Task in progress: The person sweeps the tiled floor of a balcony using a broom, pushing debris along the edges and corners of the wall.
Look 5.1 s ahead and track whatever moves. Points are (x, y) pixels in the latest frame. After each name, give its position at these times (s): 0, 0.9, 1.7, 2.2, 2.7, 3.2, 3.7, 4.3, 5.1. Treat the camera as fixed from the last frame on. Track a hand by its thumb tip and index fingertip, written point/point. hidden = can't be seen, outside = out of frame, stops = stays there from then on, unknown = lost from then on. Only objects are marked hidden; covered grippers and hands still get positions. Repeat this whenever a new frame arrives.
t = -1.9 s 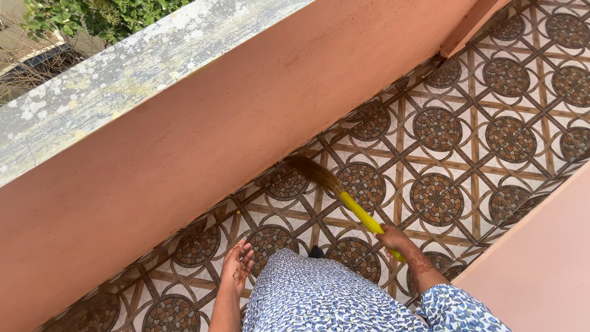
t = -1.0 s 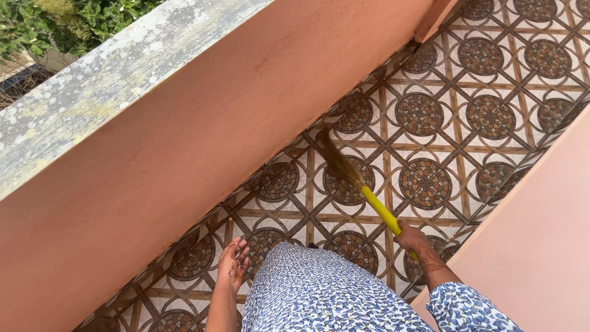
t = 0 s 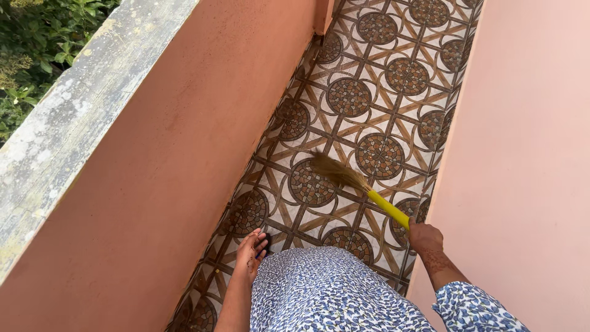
grass broom with yellow handle: (372, 196) (391, 187) (392, 255) (395, 180) (395, 255) (385, 178) (413, 251) (391, 166) (386, 161)
left hand: (254, 234)/(259, 229) (275, 188)/(280, 186) (283, 191)/(288, 191) (276, 186)/(281, 185) (278, 186)/(283, 185) (283, 186)/(288, 185) (288, 185)/(292, 185) (297, 176)/(302, 176) (302, 177)/(307, 176)
right hand: (410, 230)/(408, 216) (421, 244)/(430, 238) (371, 281)/(375, 284) (392, 250)/(399, 242) (382, 273)/(383, 274) (387, 241)/(396, 230) (390, 269)/(396, 273) (395, 232)/(404, 220) (396, 202)/(395, 202)

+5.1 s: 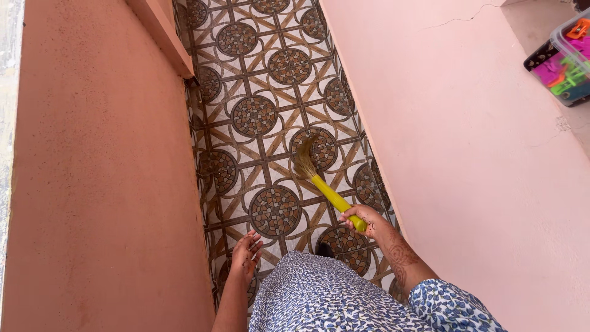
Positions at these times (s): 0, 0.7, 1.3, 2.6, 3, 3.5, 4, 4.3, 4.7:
grass broom with yellow handle: (317, 180) (342, 200) (333, 167) (351, 195) (310, 151) (354, 177) (317, 138) (368, 156) (331, 152)
left hand: (248, 236)/(253, 231) (246, 238)/(250, 231) (251, 237)/(255, 231) (251, 220)/(255, 215) (253, 213)/(256, 209) (254, 212)/(257, 208) (264, 204)/(266, 201) (265, 206)/(266, 202) (267, 214)/(267, 209)
right hand: (343, 213)/(342, 212) (345, 236)/(345, 233) (356, 224)/(357, 211) (355, 222)/(356, 222) (349, 196)/(348, 186) (362, 203)/(362, 202) (357, 180)/(356, 169) (371, 179)/(370, 181) (356, 171)/(356, 173)

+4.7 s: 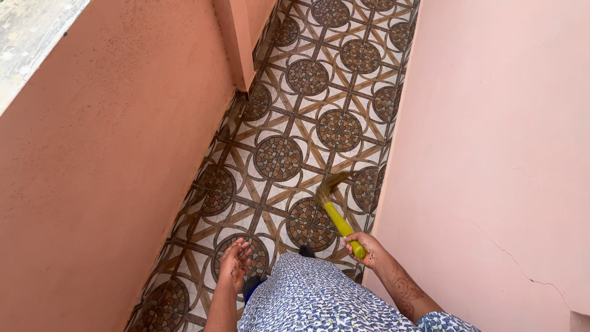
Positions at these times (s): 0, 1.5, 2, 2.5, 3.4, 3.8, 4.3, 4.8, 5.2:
grass broom with yellow handle: (329, 207) (284, 209) (308, 291) (310, 196) (306, 240) (260, 247) (289, 291) (274, 212) (222, 330)
left hand: (237, 245)/(241, 239) (244, 307)/(243, 298) outside/(255, 326) outside outside outside outside outside (271, 304)/(271, 303)
right hand: (346, 237)/(345, 238) (348, 241)/(351, 232) (371, 259)/(353, 255) (349, 228)/(349, 205) (362, 235)/(352, 220) (341, 258)/(315, 245) (351, 249)/(335, 260) (329, 240)/(317, 215) (292, 308)/(282, 300)

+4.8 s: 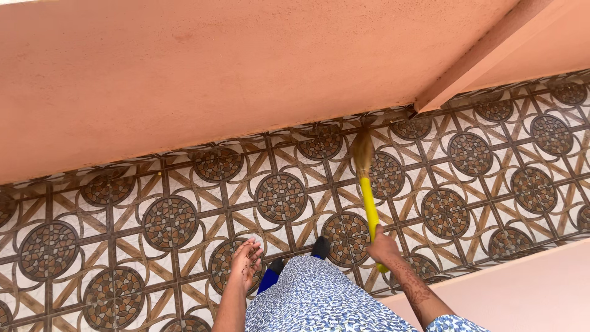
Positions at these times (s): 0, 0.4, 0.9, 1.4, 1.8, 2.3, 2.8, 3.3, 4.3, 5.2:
grass broom with yellow handle: (366, 184) (255, 201) (256, 226) (240, 187) (240, 187) (229, 196) (231, 194) (245, 191) (290, 185) (226, 190)
left hand: (250, 244)/(253, 239) (290, 229)/(287, 229) (261, 222)/(248, 223) (257, 235)/(249, 235) (263, 206)/(248, 203) (259, 208)/(244, 208) (275, 227)/(246, 231) (259, 226)/(259, 228) (296, 234)/(292, 226) (259, 223)/(256, 221)
right hand: (370, 247)/(381, 225) (303, 247)/(299, 236) (315, 257)/(308, 246) (328, 235)/(327, 225) (309, 215)/(308, 205) (308, 207)/(306, 199) (292, 247)/(291, 233) (317, 201)/(316, 201) (378, 239)/(377, 232) (366, 241)/(365, 241)

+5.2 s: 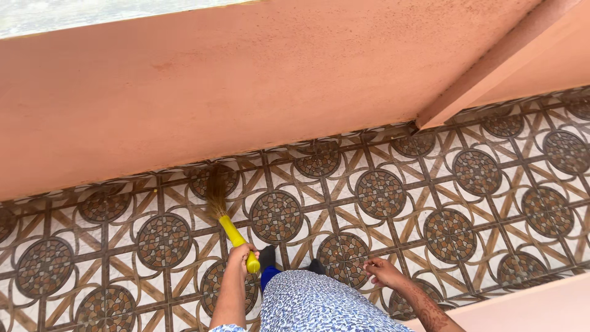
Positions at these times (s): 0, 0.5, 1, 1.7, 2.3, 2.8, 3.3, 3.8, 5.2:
grass broom with yellow handle: (225, 219) (327, 198) (321, 203) (281, 233) (303, 204) (288, 245) (352, 223) (258, 235) (297, 233)
left hand: (257, 246)/(255, 244) (318, 241)/(315, 233) (335, 271)/(327, 256) (304, 273)/(292, 262) (309, 263)/(302, 251) (312, 287)/(295, 273) (309, 277)/(304, 253) (279, 256)/(272, 255) (293, 284)/(279, 260)
right hand: (361, 265)/(361, 264) (369, 280)/(367, 278) (313, 255)/(317, 249) (388, 278)/(385, 277) (360, 279)/(359, 278) (373, 288)/(374, 282) (381, 284)/(381, 279) (382, 285)/(381, 280) (398, 290)/(398, 284)

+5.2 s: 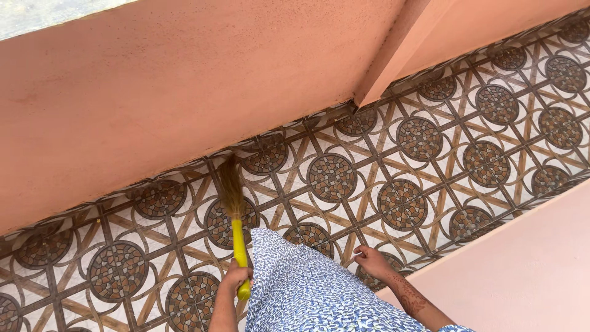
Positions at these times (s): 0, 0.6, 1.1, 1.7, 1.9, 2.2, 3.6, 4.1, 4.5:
grass broom with yellow handle: (237, 223) (319, 180) (251, 217) (341, 166) (298, 163) (261, 194) (294, 155) (281, 118) (285, 148)
left hand: (253, 273)/(239, 254) (302, 256)/(291, 226) (271, 260)/(251, 243) (315, 242)/(308, 213) (292, 231)/(279, 205) (265, 236)/(251, 219) (273, 187)/(276, 180) (262, 161)/(265, 151) (258, 183)/(263, 176)
right hand: (353, 257)/(354, 252) (357, 252)/(357, 247) (359, 252)/(360, 248) (364, 255)/(366, 252) (367, 254)/(369, 251) (363, 251)/(365, 249) (314, 238)/(318, 239) (313, 236)/(317, 235) (314, 243)/(317, 244)

